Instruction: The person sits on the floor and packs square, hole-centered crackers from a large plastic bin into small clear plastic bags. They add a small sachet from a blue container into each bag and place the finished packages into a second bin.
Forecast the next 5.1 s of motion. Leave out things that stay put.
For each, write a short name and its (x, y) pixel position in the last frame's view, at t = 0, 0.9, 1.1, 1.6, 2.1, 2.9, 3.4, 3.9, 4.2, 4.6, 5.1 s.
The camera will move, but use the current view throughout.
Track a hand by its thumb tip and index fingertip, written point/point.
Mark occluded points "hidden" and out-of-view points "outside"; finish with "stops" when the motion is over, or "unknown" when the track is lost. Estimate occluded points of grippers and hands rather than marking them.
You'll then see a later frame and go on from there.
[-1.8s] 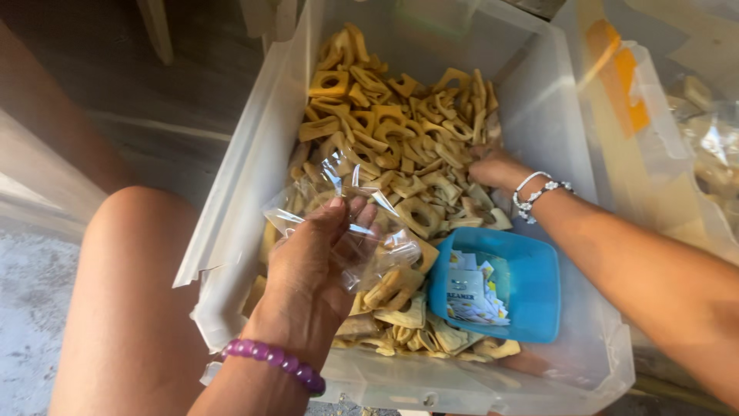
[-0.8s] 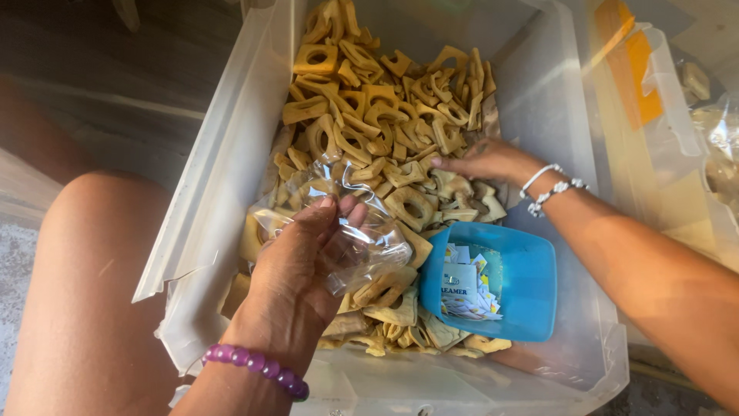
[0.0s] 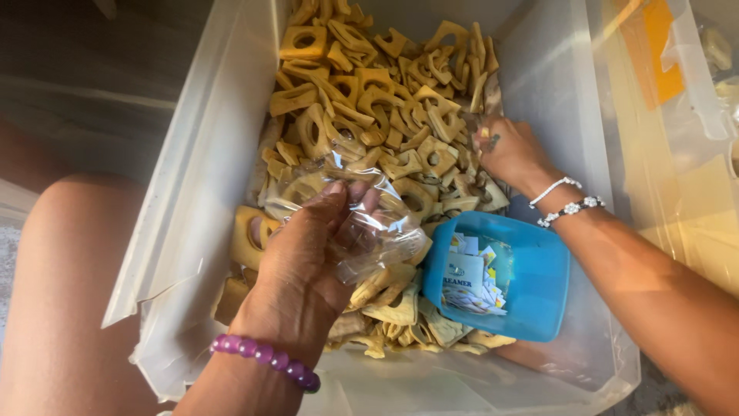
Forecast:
small clear plastic bag: (358, 214) (370, 217) (391, 214) (345, 226) (357, 226) (365, 223) (365, 225) (313, 174) (339, 195) (354, 201) (330, 242)
loose square cracker: (448, 39) (448, 39) (448, 39) (448, 39) (448, 39) (417, 37) (429, 25) hidden hidden hidden hidden
left hand: (335, 189)/(349, 188) (347, 189)/(362, 187) (371, 186)/(384, 184) (323, 193)/(339, 190) (332, 193)/(344, 193) (340, 188)/(349, 190) (338, 195)/(354, 193) (267, 136)/(280, 136) (305, 157)/(316, 159) (324, 170)/(332, 169) (308, 219)/(317, 210)
right hand: (483, 145)/(483, 139) (488, 80)/(488, 76) (493, 98)/(492, 93) (431, 90)/(433, 82) (479, 78)/(512, 42) (465, 88)/(481, 50) (476, 60)/(480, 34) (393, 127)/(383, 95) (438, 87)/(432, 37) (447, 71)/(452, 56) (422, 174)/(424, 164)

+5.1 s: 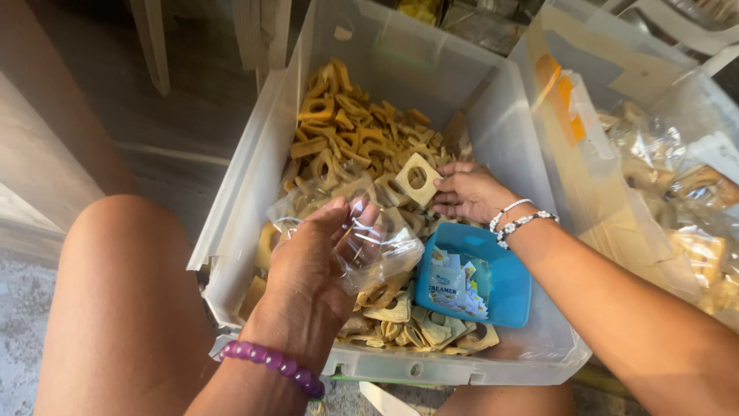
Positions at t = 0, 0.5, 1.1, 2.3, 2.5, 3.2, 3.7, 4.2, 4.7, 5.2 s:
small clear plastic bag: (356, 231) (356, 258) (374, 241) (409, 129) (412, 139) (463, 131) (539, 161) (519, 127) (502, 136) (495, 126)
first stack of square crackers: (418, 180) (409, 169) (429, 167) (484, 176) (477, 181) (464, 127) (513, 151) (510, 125) (487, 128) (454, 115)
left hand: (338, 209)/(344, 203) (337, 236)/(344, 233) (351, 215)/(360, 208) (375, 86)/(384, 101) (425, 102)/(402, 106) (566, 110)/(552, 149) outside/(538, 28) (471, 43)/(486, 80) (484, 61)/(463, 96) (414, 60)/(452, 94)
right hand: (436, 182)/(438, 173) (416, 183)/(427, 172) (427, 183)/(448, 158) (466, 222)/(516, 149) (462, 230)/(508, 160) (525, 184)/(548, 156) (615, 200)/(639, 135) (559, 141)/(618, 76) (541, 206)/(534, 161) (550, 182)/(552, 136)

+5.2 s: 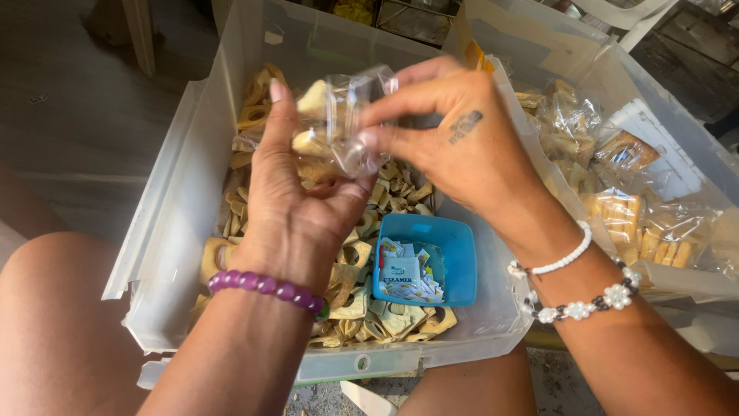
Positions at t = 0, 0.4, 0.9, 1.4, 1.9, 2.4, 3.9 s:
small clear plastic bag: (335, 121) (310, 127) (300, 110) (328, 127) (338, 119) (325, 149) (256, 185)
first stack of square crackers: (314, 121) (301, 136) (292, 117) (315, 130) (342, 114) (314, 152) (238, 189)
left hand: (267, 86)/(316, 110) (235, 104)/(302, 118) (221, 87)/(301, 92) (265, 79)/(333, 100) (306, 62)/(348, 87) (288, 107)/(322, 127) (194, 158)/(221, 198)
right hand: (368, 147)/(362, 119) (342, 186)/(346, 151) (351, 111)/(342, 82) (354, 168)/(336, 139) (331, 139)/(316, 167) (334, 117)/(343, 157) (345, 213)/(352, 197)

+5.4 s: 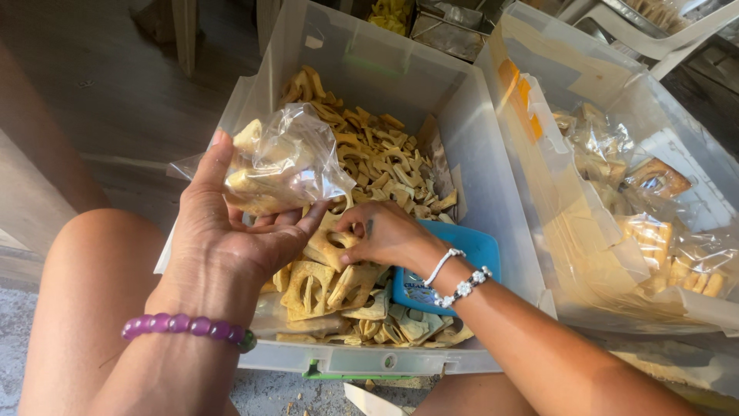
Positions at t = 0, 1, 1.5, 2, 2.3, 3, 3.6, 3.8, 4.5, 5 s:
small clear plastic bag: (283, 162) (290, 154) (293, 145) (297, 104) (303, 105) (272, 55) (334, 34) (356, 37) (349, 166) (366, 167)
first stack of square crackers: (266, 168) (275, 163) (279, 153) (285, 110) (289, 107) (249, 55) (288, 24) (329, 22) (330, 165) (343, 163)
second stack of square crackers: (330, 243) (331, 246) (328, 249) (327, 249) (332, 232) (416, 85) (394, 59) (390, 65) (371, 168) (371, 165)
left hand: (220, 135)/(253, 171) (231, 127)/(270, 155) (229, 120)/(271, 152) (220, 80)/(283, 108) (223, 78)/(278, 107) (194, 9)/outside outside outside (331, 125)/(333, 137) (373, 123)/(369, 148)
right hand: (344, 264)/(342, 232) (338, 272)/(346, 234) (332, 282)/(341, 237) (329, 282)/(341, 236) (334, 259)/(346, 233) (481, 96)/(436, 78) (454, 105)/(429, 64) (448, 106)/(422, 71) (393, 205)/(401, 169) (401, 207)/(414, 181)

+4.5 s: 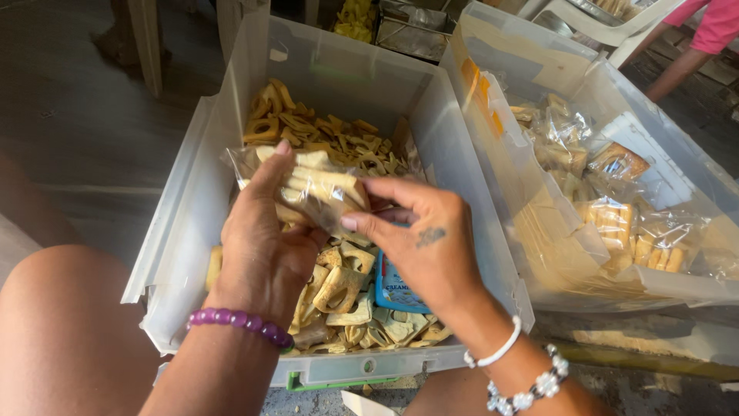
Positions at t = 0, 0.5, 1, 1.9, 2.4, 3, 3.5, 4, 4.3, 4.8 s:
small clear plastic bag: (303, 185) (317, 185) (333, 164) (327, 195) (321, 207) (314, 228) (330, 258) (315, 239) (350, 221) (349, 219)
first stack of square crackers: (286, 185) (294, 183) (310, 152) (300, 196) (300, 212) (288, 233) (305, 250) (285, 242) (333, 223) (331, 224)
second stack of square crackers: (323, 185) (323, 182) (312, 152) (304, 196) (302, 211) (290, 231) (307, 249) (289, 240) (337, 218) (334, 219)
small white sachet: hidden hidden hidden hidden hidden hidden hidden (430, 221) (358, 240) (365, 226)
left hand: (280, 147)/(288, 157) (316, 143)/(322, 165) (354, 134)/(334, 136) (260, 150)/(291, 170) (265, 176)/(296, 206) (244, 197)/(284, 217) (269, 209)/(298, 217) (249, 216)/(296, 223) (298, 201)/(340, 206) (289, 191)/(325, 203)
right hand: (347, 219)/(353, 183) (357, 220)/(367, 193) (376, 205)/(376, 180) (388, 188)/(393, 174) (347, 238)/(341, 222) (403, 214)/(403, 213) (433, 264)/(434, 262) (441, 223)/(440, 223) (383, 232)/(382, 224) (381, 231)/(389, 218)

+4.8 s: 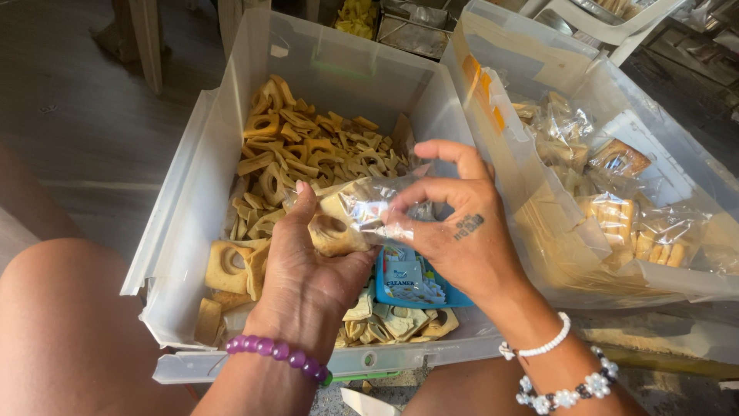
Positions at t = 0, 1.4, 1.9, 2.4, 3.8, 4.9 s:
small white sachet: (372, 220) (384, 212) (390, 207) (390, 211) (367, 211) (352, 223)
left hand: (297, 184)/(331, 196) (301, 170)/(341, 200) (308, 178)/(358, 199) (307, 173)/(357, 199) (315, 168)/(349, 201) (306, 181)/(315, 214)
right hand: (388, 224)/(396, 211) (407, 222)/(406, 218) (417, 219)/(415, 217) (412, 219)/(410, 217) (403, 235)/(402, 229) (391, 229)/(390, 235)

